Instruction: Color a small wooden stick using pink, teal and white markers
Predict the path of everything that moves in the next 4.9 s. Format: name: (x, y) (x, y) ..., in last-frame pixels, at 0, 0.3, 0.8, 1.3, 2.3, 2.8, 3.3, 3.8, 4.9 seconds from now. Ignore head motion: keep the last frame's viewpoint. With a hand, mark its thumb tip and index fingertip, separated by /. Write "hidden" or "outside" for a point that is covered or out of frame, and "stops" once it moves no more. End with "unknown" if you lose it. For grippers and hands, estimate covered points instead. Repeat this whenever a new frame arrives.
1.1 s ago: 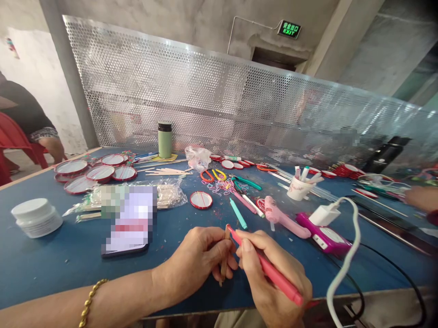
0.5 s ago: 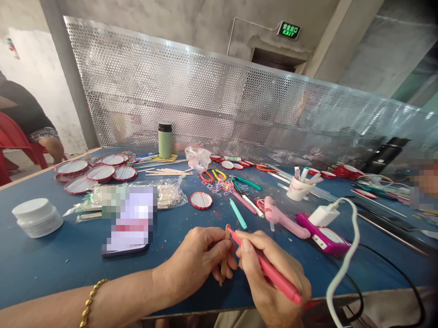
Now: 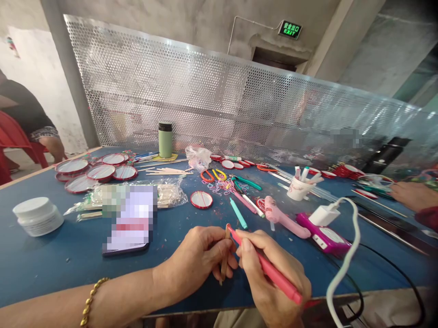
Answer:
pink marker: (264, 264) (268, 265) (266, 264) (267, 264) (263, 248) (260, 248) (258, 246) (262, 242) (252, 216)
small wooden stick: (224, 257) (225, 257) (224, 256) (225, 255) (216, 259) (214, 259) (212, 251) (218, 251) (217, 235)
left hand: (237, 239)/(235, 263) (236, 239)/(235, 263) (237, 239)/(235, 264) (240, 238)/(236, 263) (231, 248)/(228, 250) (228, 248)/(224, 249) (220, 243)/(222, 241) (223, 242)/(220, 249) (213, 233)/(218, 226)
right hand: (247, 239)/(237, 238) (250, 239)/(241, 238) (249, 238)/(241, 237) (250, 239)/(241, 238) (253, 231)/(240, 233) (248, 233)/(236, 236) (247, 230)/(237, 225) (247, 229)/(236, 221) (259, 221)/(260, 222)

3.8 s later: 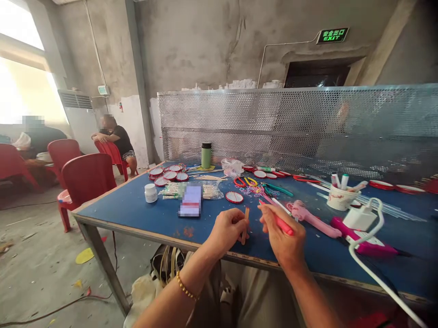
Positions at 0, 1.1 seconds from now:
right hand: (264, 207)/(259, 207) (284, 217)/(287, 220)

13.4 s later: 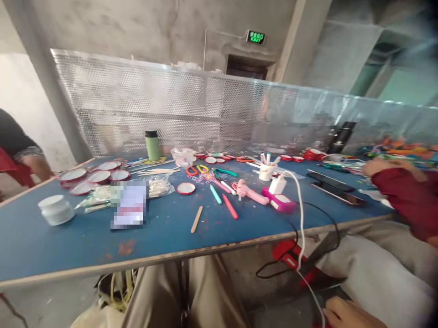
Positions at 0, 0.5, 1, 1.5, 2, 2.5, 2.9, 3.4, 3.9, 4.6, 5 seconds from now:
pink marker: (229, 206) (229, 206) (229, 206) (229, 206) (230, 204) (229, 200) (223, 188) (212, 193) (211, 196) (224, 215) (219, 215)
small wooden stick: (196, 219) (196, 219) (196, 219) (196, 219) (195, 210) (194, 202) (193, 196) (189, 209) (194, 218) (190, 220) (191, 222)

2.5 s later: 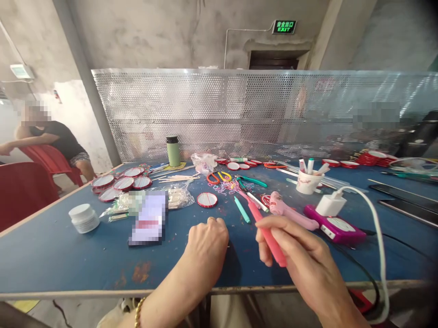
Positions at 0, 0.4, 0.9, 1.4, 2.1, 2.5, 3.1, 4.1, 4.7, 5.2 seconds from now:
pink marker: (266, 231) (256, 213) (240, 216) (238, 220) (260, 255) (253, 254) (244, 254) stops
small wooden stick: (215, 222) (214, 214) (209, 233) (216, 249) (210, 250) (212, 253) (210, 256) stops
left hand: (211, 233)/(217, 235) (203, 229)/(211, 231) (215, 231)/(207, 232) (224, 232)/(219, 245) (220, 230)/(221, 241) (221, 234)/(227, 241) (221, 235)/(221, 251) stops
right hand: (272, 231)/(259, 228) (251, 206)/(245, 209) (226, 217)/(227, 206) (226, 222)/(225, 213) (239, 234)/(232, 231) (234, 232)/(227, 234) (229, 234)/(222, 238) (228, 233)/(222, 237) (227, 236)/(220, 239) (225, 235)/(219, 238)

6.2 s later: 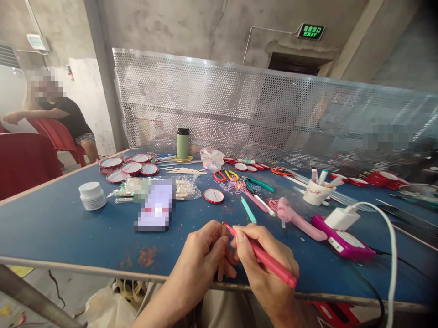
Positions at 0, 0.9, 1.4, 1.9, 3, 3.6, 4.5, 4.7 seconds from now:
pink marker: (260, 254) (259, 255) (262, 255) (261, 255) (262, 256) (260, 253) (266, 249) (262, 243)
left hand: (232, 236)/(228, 250) (230, 236)/(228, 250) (233, 234)/(230, 249) (231, 236)/(228, 251) (231, 235)/(228, 249) (231, 236)/(228, 250) (234, 232)/(232, 246) (235, 232)/(232, 242)
right hand: (241, 232)/(233, 237) (242, 233)/(233, 236) (241, 232)/(236, 237) (241, 233)/(234, 237) (242, 233)/(234, 237) (241, 232)/(233, 236) (249, 229)/(239, 230) (248, 226)/(240, 226)

